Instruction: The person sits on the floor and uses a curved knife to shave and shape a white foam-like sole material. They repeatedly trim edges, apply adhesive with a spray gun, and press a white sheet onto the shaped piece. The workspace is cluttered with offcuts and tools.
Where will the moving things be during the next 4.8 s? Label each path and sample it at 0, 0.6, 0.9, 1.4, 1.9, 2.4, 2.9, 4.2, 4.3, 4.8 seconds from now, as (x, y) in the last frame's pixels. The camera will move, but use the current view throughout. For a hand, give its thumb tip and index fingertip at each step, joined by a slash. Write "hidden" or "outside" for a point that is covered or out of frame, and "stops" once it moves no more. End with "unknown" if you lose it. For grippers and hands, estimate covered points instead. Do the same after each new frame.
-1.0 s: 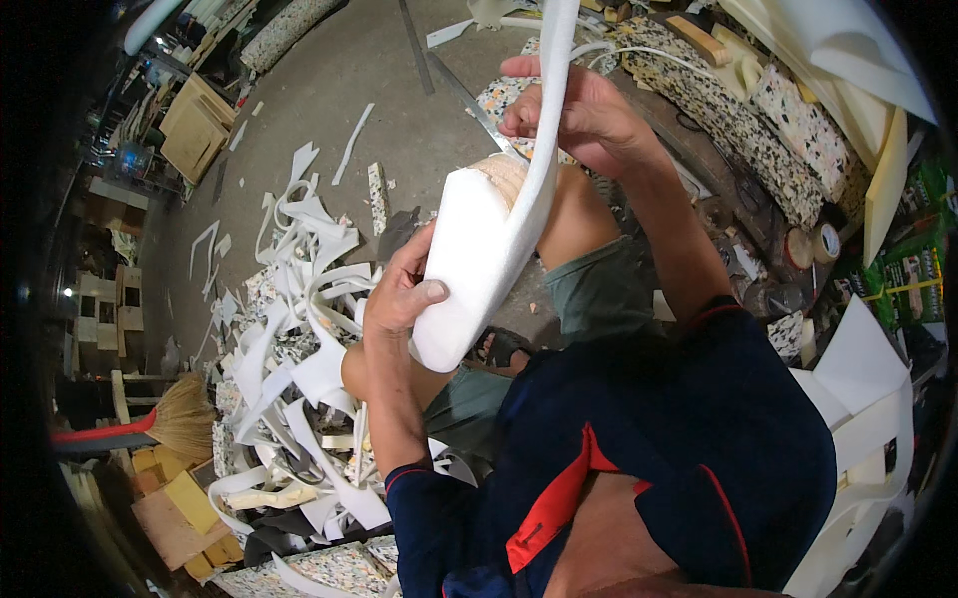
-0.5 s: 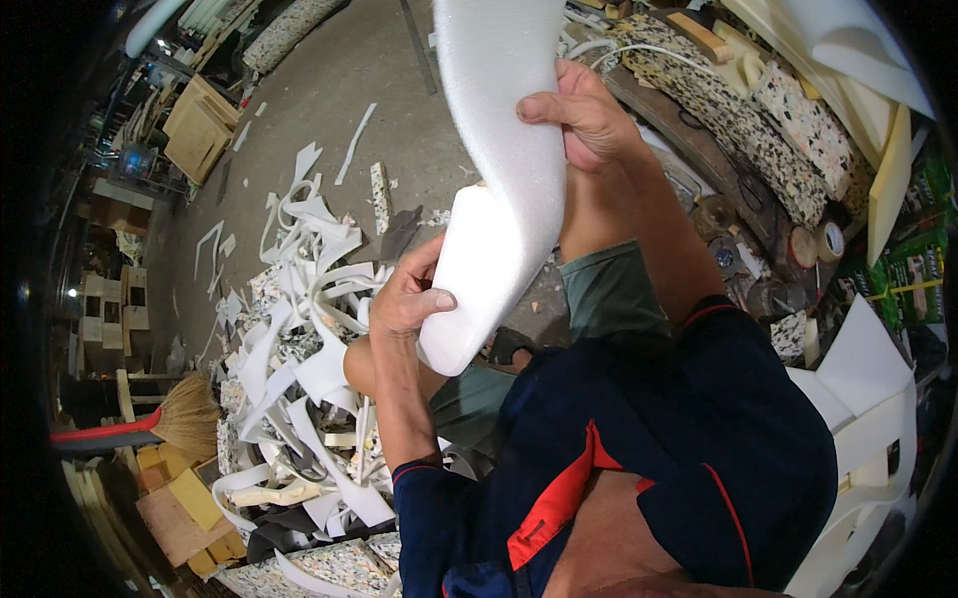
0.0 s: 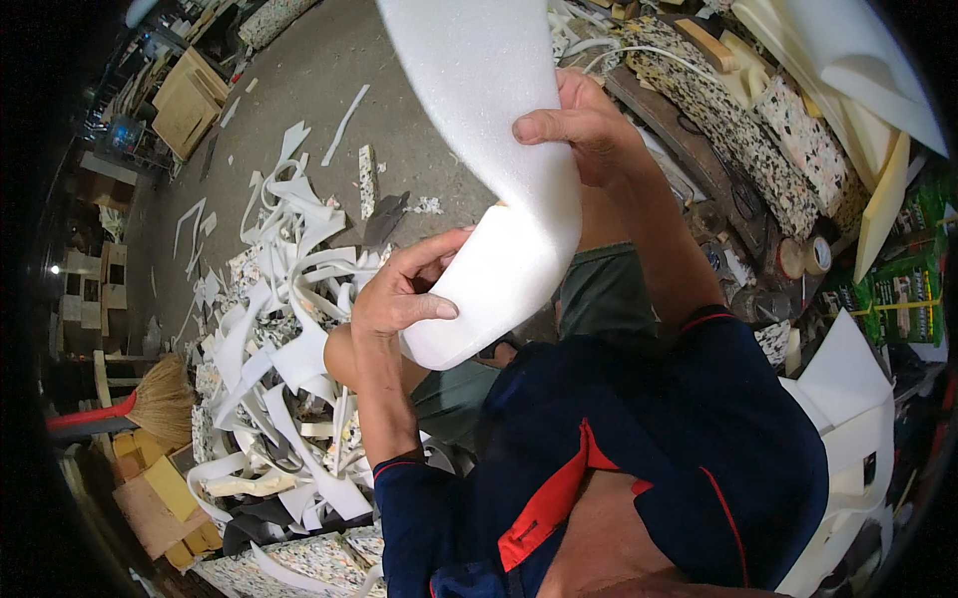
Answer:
wooden block wrapped in white foam sheet: (494, 272) (439, 210) (448, 205) (443, 239) (424, 245) (422, 254) (425, 244) (430, 232) (424, 242) (436, 242)
left hand: (449, 325)/(469, 234) (441, 253)/(417, 182) (455, 251)/(438, 174) (461, 272)/(464, 198) (484, 269)/(479, 236) (467, 270)/(463, 232) (464, 278)/(440, 244) (387, 267)/(391, 270) (385, 259)/(396, 265) (399, 259)/(413, 260)
right hand: (517, 131)/(487, 99) (550, 96)/(536, 62) (611, 70)/(479, 87) (608, 146)/(498, 128) (575, 171)/(514, 141) (523, 209)/(486, 157) (575, 160)/(559, 114) (598, 281)/(599, 266) (599, 285)/(599, 269) (658, 332)/(660, 261)

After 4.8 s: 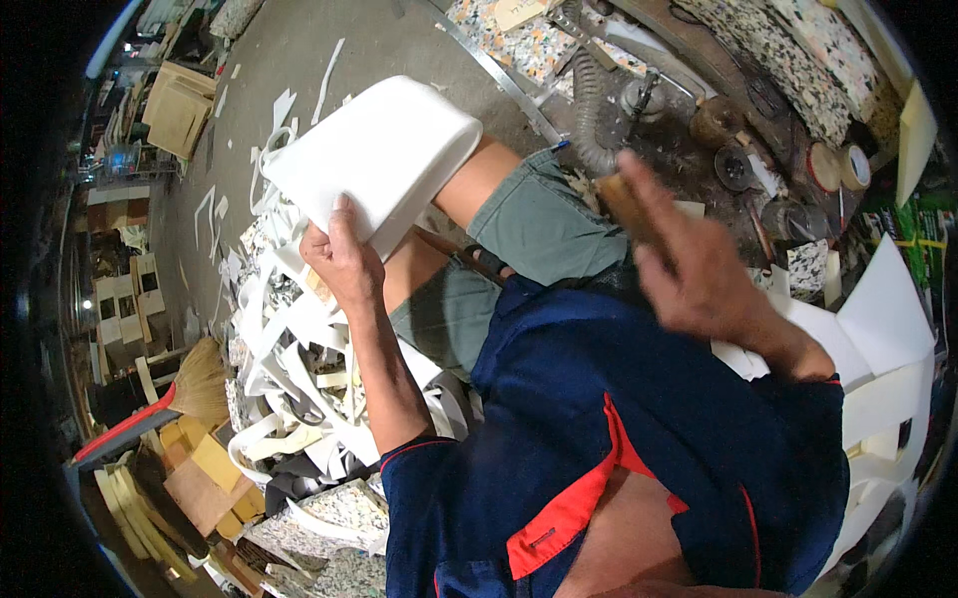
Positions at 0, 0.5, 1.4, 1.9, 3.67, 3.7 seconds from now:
wooden block wrapped in white foam sheet: (371, 176) (369, 186) (369, 187) (371, 182) (406, 212) (407, 211)
long knife with wooden handle: (587, 167) (507, 189) (501, 190) (502, 191) (704, 221) (705, 213)
left hand: (333, 202)/(352, 199) (344, 209)/(358, 203) (343, 211)/(363, 212) (346, 214)/(360, 211) (363, 314)/(329, 306) (366, 309)/(333, 299)
right hand: (643, 247)/(629, 154) (592, 301)/(565, 220) (596, 301)/(567, 223) (593, 301)/(562, 221) (699, 230)/(710, 222) (700, 218)/(710, 208)

